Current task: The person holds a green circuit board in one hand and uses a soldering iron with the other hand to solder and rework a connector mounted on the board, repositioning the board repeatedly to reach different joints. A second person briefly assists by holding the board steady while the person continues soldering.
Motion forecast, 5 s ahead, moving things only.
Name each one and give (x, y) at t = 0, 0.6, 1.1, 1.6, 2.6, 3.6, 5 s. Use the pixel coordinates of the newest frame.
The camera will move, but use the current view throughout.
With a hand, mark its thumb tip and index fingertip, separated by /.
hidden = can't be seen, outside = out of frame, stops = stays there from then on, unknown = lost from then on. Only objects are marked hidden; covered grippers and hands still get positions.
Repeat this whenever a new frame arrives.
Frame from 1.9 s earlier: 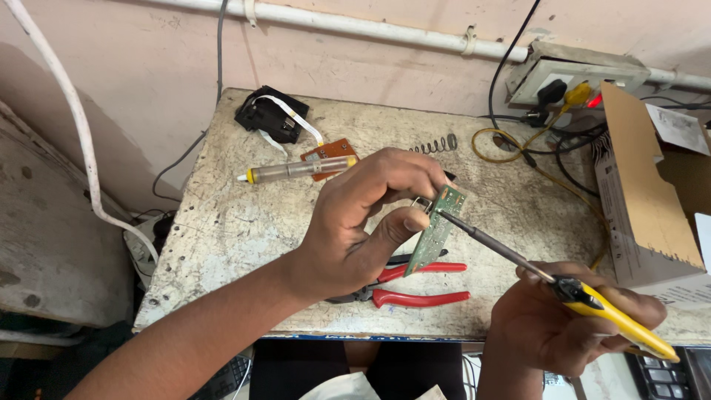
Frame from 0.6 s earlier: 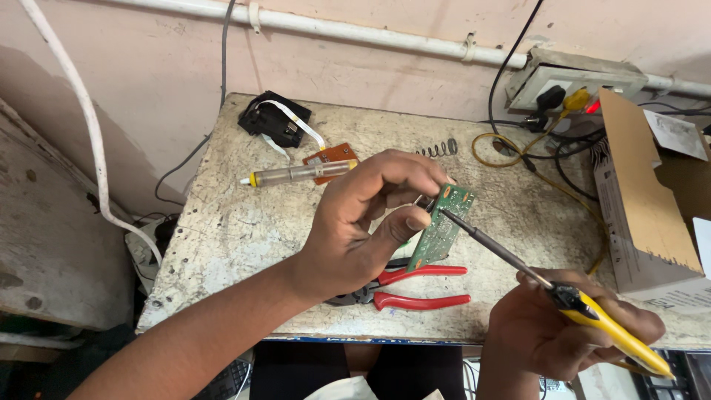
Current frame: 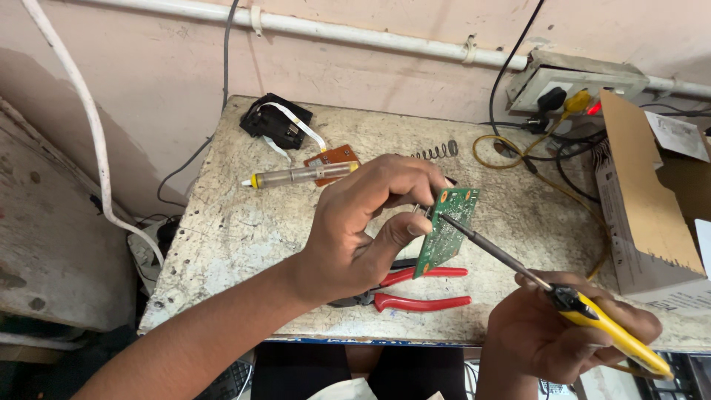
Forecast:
green circuit board: (446, 230) (451, 231) (456, 220) (472, 210) (455, 227) (437, 216) (377, 299)
yellow soldering iron: (567, 298) (569, 298) (568, 296) (566, 294) (565, 294) (599, 212) (484, 272)
left hand: (430, 229)/(424, 208) (427, 230)/(419, 205) (429, 226)/(433, 193) (423, 221)/(426, 190) (428, 228)/(381, 223) (414, 203)/(374, 201) (334, 325)/(380, 248)
right hand: (607, 338)/(600, 310) (610, 337)/(597, 311) (609, 336)/(598, 312) (605, 334)/(596, 309) (612, 331)/(594, 306) (623, 280)/(625, 260) (453, 348)/(473, 330)

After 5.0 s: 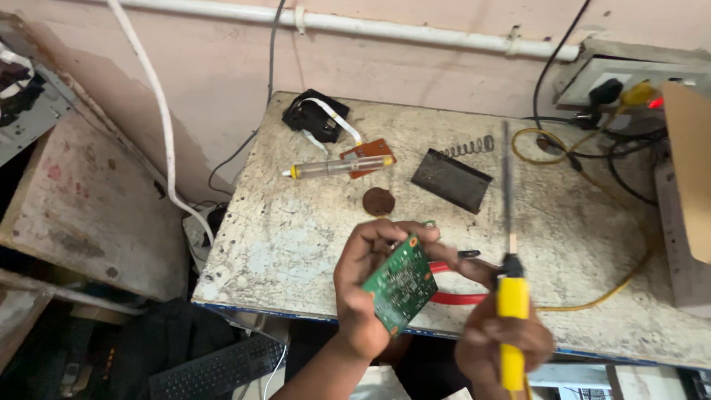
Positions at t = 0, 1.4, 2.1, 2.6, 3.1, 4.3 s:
green circuit board: (400, 284) (415, 292) (416, 290) (378, 280) (343, 255) (388, 283)
yellow soldering iron: (511, 268) (555, 285) (557, 287) (513, 244) (503, 239) (559, 246)
left hand: (357, 303)/(406, 238) (402, 329)/(423, 262) (405, 329)/(430, 263) (339, 291)/(370, 238) (330, 208)/(356, 220) (343, 279)/(370, 236)
right hand: (474, 340)/(496, 324) (651, 307)/(579, 290) (652, 306)/(581, 289) (498, 274)/(506, 255) (472, 276)/(497, 265) (525, 274)/(536, 255)

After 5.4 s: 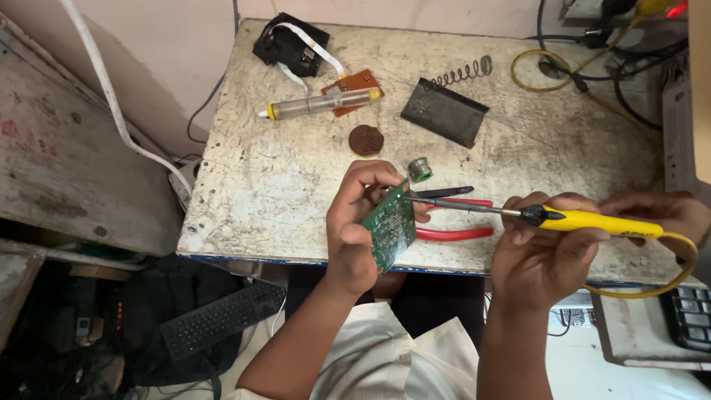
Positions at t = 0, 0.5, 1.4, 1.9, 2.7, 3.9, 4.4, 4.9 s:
yellow soldering iron: (533, 214) (531, 217) (534, 219) (533, 226) (539, 246) (537, 253) (538, 253) (547, 255)
left hand: (349, 243)/(398, 179) (352, 247)/(399, 183) (363, 255)/(400, 186) (372, 256)/(397, 184) (386, 276)/(404, 186) (392, 282)/(397, 192) (388, 282)/(395, 189) (406, 304)/(389, 175)
right hand: (609, 244)/(551, 220) (604, 244)/(546, 223) (606, 249)/(550, 223) (588, 252)/(553, 225) (566, 275)/(559, 246) (561, 288)/(561, 255) (562, 288)/(562, 254) (570, 285)/(567, 256)

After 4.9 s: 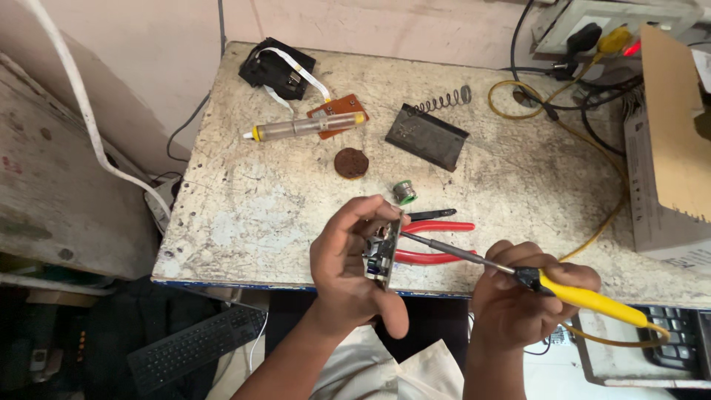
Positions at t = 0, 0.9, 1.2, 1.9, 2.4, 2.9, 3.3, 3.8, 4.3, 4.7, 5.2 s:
green circuit board: (387, 251) (390, 259) (394, 261) (399, 266) stops
yellow soldering iron: (529, 278) (538, 280) (540, 278) (544, 279) (540, 281) (538, 289) (537, 316) (535, 329) (540, 325) stops
left hand: (394, 331)/(375, 199) (403, 353)/(408, 213) (416, 359)/(403, 220) (424, 351)/(405, 221) (436, 345)/(409, 219) (442, 335)/(408, 216) (447, 331)/(409, 216) (447, 332)/(410, 220) (445, 333)/(412, 221) stops
right hand: (553, 308)/(548, 278) (562, 312)/(555, 280) (565, 308)/(555, 277) (572, 307)/(558, 276) (577, 311)/(557, 278) (576, 322)/(557, 288) (566, 354)/(567, 314) (549, 339)/(560, 331) (574, 362)/(571, 327) (569, 346)/(569, 328) (573, 348)/(571, 328)

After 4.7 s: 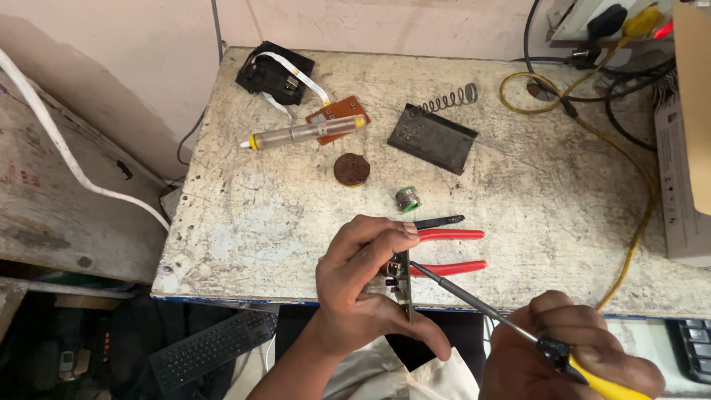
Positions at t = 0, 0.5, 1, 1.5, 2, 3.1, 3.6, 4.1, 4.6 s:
green circuit board: (404, 283) (402, 283) (400, 282) (396, 281) (397, 281) (397, 282) (398, 285) (392, 278) (373, 272)
yellow soldering iron: (554, 351) (555, 347) (549, 356) (547, 342) (547, 337) (548, 336) (548, 339) (538, 330) (459, 249)
left hand: (448, 359)/(411, 236) (447, 361)/(408, 235) (442, 363)/(404, 234) (436, 363)/(399, 232) (433, 376)/(406, 231) (430, 370)/(414, 226) (429, 375)/(413, 231) (417, 373)/(404, 222) (353, 348)/(338, 201)
right hand: (588, 376)/(588, 353) (592, 376)/(591, 351) (530, 327)/(574, 344) (576, 385)/(578, 343) (580, 385)/(579, 338) (593, 356)/(577, 336) (587, 368)/(586, 340) (573, 357)/(577, 335) (379, 345)/(442, 279)

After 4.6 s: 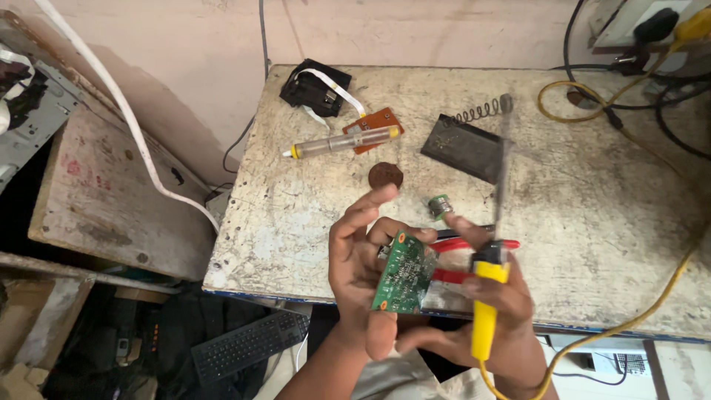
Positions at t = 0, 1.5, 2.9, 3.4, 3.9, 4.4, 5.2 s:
green circuit board: (405, 274) (460, 281) (469, 298) (458, 309) (447, 299) (403, 270) (384, 241)
yellow soldering iron: (491, 257) (531, 238) (547, 235) (574, 267) (558, 264) (555, 248) (570, 290)
left hand: (385, 344)/(373, 207) (429, 267)/(429, 247) (429, 270)/(407, 271) (438, 293)/(393, 279) (390, 364)/(439, 222) (371, 301)/(419, 218) (345, 262)/(410, 201)
right hand: (409, 347)/(474, 285) (478, 338)/(538, 268) (489, 348)/(555, 267) (459, 355)/(567, 307) (455, 352)/(553, 301) (530, 326)/(553, 280) (627, 368)/(584, 308)

